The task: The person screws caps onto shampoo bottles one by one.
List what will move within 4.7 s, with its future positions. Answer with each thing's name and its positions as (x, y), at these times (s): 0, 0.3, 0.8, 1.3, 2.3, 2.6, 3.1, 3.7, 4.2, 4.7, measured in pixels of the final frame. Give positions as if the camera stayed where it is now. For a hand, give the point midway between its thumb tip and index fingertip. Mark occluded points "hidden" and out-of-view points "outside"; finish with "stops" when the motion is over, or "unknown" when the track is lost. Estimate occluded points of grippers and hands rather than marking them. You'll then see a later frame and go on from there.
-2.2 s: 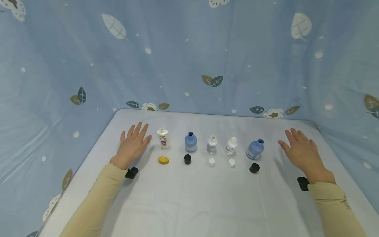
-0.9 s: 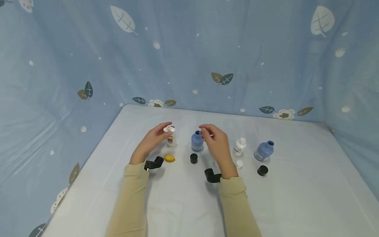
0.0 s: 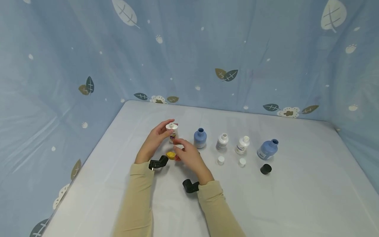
yellow oval cap: (171, 155) (170, 155) (172, 156) (172, 145) (174, 134) stops
white oval shampoo bottle with colorful label: (173, 134) (173, 134) (173, 135) (173, 135) (175, 143) stops
left hand: (171, 126) (172, 127) (171, 129) (171, 130) (173, 136) stops
right hand: (171, 145) (165, 152) (167, 157) (169, 145) (172, 135) (171, 134) (171, 134) (172, 135) (175, 136) (177, 136)

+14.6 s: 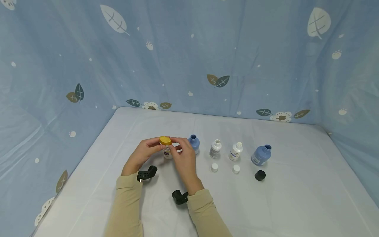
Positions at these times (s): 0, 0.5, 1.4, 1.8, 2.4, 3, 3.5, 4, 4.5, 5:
black round cap: hidden hidden hidden hidden (189, 164) (189, 164) (189, 164) (190, 163) (191, 164) (195, 156)
left hand: (164, 143) (163, 142) (158, 133) (150, 122) (171, 124) (190, 129) (195, 132) (193, 135) (192, 139) (194, 141)
right hand: (168, 143) (168, 143) (172, 139) (168, 138) (176, 147) (190, 153) (188, 159) (187, 163) (186, 164) (190, 156)

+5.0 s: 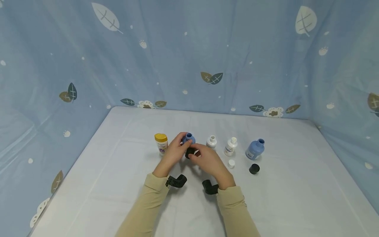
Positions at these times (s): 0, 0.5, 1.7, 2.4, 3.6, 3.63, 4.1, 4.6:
black round cap: (191, 152) (197, 144) (192, 139) stops
blue shampoo bottle: (189, 142) (189, 145) (190, 150) stops
left hand: (189, 137) (190, 138) (193, 144) stops
right hand: (186, 152) (193, 142) (190, 138) stops

